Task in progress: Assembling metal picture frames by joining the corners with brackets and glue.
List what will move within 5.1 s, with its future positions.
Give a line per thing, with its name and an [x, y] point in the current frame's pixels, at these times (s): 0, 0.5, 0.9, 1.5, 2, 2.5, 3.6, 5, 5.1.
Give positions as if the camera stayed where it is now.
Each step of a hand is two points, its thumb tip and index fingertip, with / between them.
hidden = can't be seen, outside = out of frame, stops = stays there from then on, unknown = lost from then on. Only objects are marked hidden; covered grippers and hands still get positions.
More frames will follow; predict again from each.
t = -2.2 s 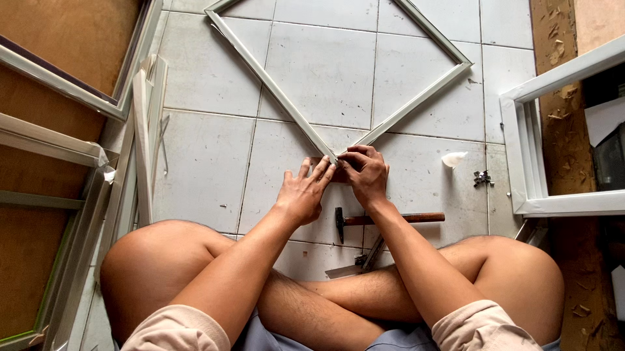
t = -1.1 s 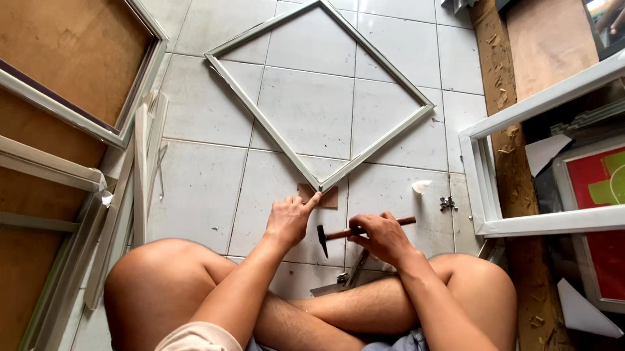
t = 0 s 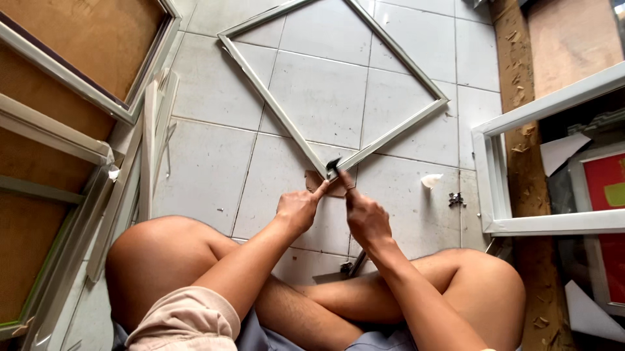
hammer with wooden handle: [350, 187] [345, 189] [346, 188] [390, 222] [390, 222] [390, 222] [390, 222] [370, 184] [361, 181]
left hand: [306, 209]/[325, 184] [305, 208]/[325, 183] [307, 205]/[326, 179] [306, 206]/[326, 177] [305, 205]/[322, 180] [307, 202]/[322, 177] [303, 196]/[321, 171] stops
right hand: [349, 193]/[342, 167] [346, 200]/[336, 175] [348, 198]/[338, 171] [450, 198]/[448, 192] [452, 191]/[453, 191] [454, 191]/[459, 187] [332, 175]/[335, 153] [366, 185]/[366, 174] [356, 187]/[354, 163]

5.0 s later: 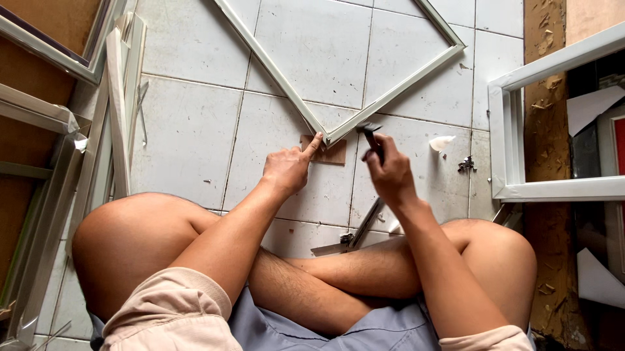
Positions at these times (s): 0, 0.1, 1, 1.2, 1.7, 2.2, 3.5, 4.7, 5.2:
assembled silver picture frame: [332, 35] [332, 35] [332, 35] [332, 35] [332, 35] [332, 35] [332, 35] outside outside
hammer with wooden handle: [377, 151] [367, 148] [353, 148] [349, 148] [347, 149] [346, 155] [389, 185] [382, 184] [382, 184]
left hand: [300, 168]/[319, 136] [301, 169]/[319, 136] [298, 168]/[318, 137] [299, 167]/[319, 137] [298, 167]/[318, 136] [300, 166]/[319, 135] [302, 168]/[325, 142] [287, 122]/[276, 110] [226, 85]/[236, 92]
right hand: [371, 152]/[370, 139] [359, 155]/[357, 128] [346, 155]/[347, 127] [342, 154]/[340, 125] [341, 153]/[341, 125] [339, 157]/[335, 130] [368, 192]/[373, 187] [353, 82]/[350, 79] outside

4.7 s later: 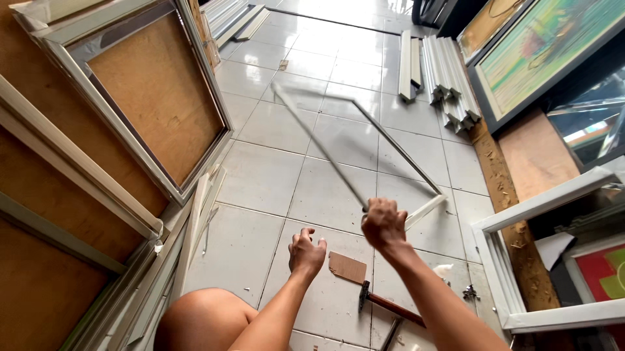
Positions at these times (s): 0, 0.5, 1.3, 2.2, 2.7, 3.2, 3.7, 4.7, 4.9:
assembled silver picture frame: [361, 156] [374, 99] [40, 163] outside [136, 254] stops
long frame moulding strip: [191, 234] [191, 234] [191, 234] [191, 234] [191, 234] [191, 234] [191, 240] [327, 209] [322, 209]
left hand: [323, 242]/[314, 233] [285, 212]/[288, 218] outside outside outside [196, 287]/[183, 272] [177, 279]/[151, 289] [338, 228]/[333, 211] [352, 257]/[351, 239]
right hand: [371, 217]/[369, 214] [401, 165]/[394, 166] [237, 194]/[236, 185] [142, 222]/[146, 209] [175, 232]/[168, 223] [344, 274]/[342, 269] [354, 283]/[353, 269] [405, 257]/[389, 256] [380, 248]/[364, 248]

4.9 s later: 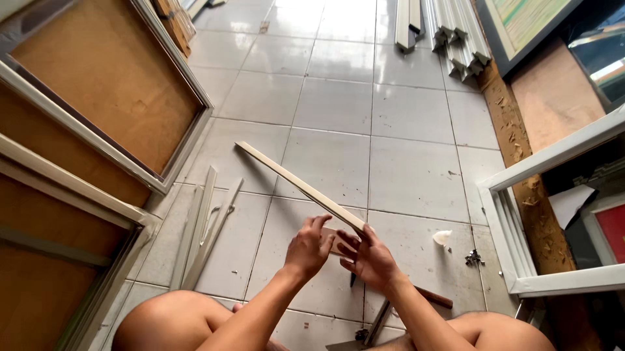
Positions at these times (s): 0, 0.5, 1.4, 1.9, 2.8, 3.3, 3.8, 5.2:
long frame moulding strip: [303, 187] [277, 188] [272, 188] [270, 188] [268, 195] stops
short frame moulding strip: [215, 232] [215, 232] [215, 232] [215, 232] [215, 232] [236, 223] [233, 211] [255, 224]
left hand: [332, 237]/[331, 218] [333, 218]/[342, 211] [341, 218]/[336, 219] [331, 214]/[328, 215] [335, 266]/[333, 262] [236, 243]/[223, 234] [225, 180]/[215, 172] [250, 192]/[245, 184]
right hand: [364, 224]/[347, 226] [372, 213]/[350, 218] [361, 214]/[343, 219] [338, 235]/[341, 220] [345, 241]/[347, 235] [351, 264]/[350, 259] [329, 273]/[317, 263] [322, 314]/[316, 298]

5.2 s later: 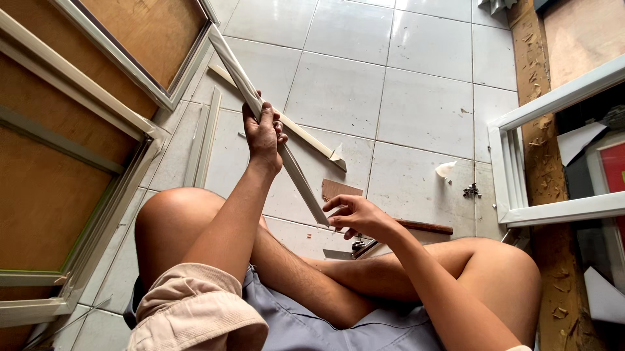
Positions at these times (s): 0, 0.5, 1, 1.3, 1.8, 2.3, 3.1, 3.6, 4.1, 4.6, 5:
short frame moulding strip: [270, 132] [272, 129] [277, 131] [272, 128] [338, 127] [341, 126] [348, 128] [339, 127] [338, 129] [337, 128] [352, 126]
left hand: [265, 103]/[260, 95] [268, 104]/[261, 94] [277, 109]/[269, 100] [268, 107]/[260, 100] [351, 175]/[350, 174] [347, 182]/[349, 181] [356, 177]/[357, 172] [344, 179]/[344, 169] [346, 186]/[343, 181] [347, 183]/[337, 177] [323, 167]/[316, 161]
right hand: [329, 224]/[324, 212] [332, 210]/[333, 196] [326, 199]/[336, 190] [335, 201]/[328, 199] [360, 177]/[349, 179] [357, 180]/[348, 183] [367, 174]/[356, 177] [354, 178]/[348, 187] [351, 180]/[345, 189] [352, 180]/[349, 187] [377, 174]/[371, 176]

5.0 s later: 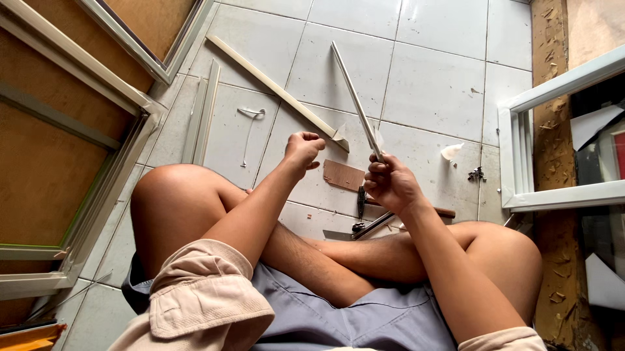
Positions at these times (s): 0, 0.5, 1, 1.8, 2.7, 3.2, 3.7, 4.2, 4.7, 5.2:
long frame moulding strip: [277, 90] [277, 90] [277, 90] [277, 90] [277, 90] [285, 86] [304, 68] [320, 50] stops
short frame moulding strip: [356, 102] [341, 106] [337, 108] [333, 109] [332, 108] [381, 90] [388, 69] [386, 74] [388, 76] [388, 82]
left hand: [325, 147]/[317, 139] [347, 154]/[339, 149] [343, 164]/[339, 157] [345, 159]/[339, 152] [344, 157]/[342, 151] [335, 139]/[334, 136] [350, 147]/[351, 134] [366, 139]/[365, 128] [364, 140]/[362, 130] [364, 142]/[362, 132]
right hand: [381, 154]/[374, 156] [359, 165]/[351, 171] [350, 168]/[346, 174] [354, 165]/[348, 173] [354, 166]/[349, 170] [379, 145]/[375, 150] [377, 127]/[379, 133] [378, 127]/[377, 138] [378, 126]/[380, 143] [376, 130]/[375, 148]

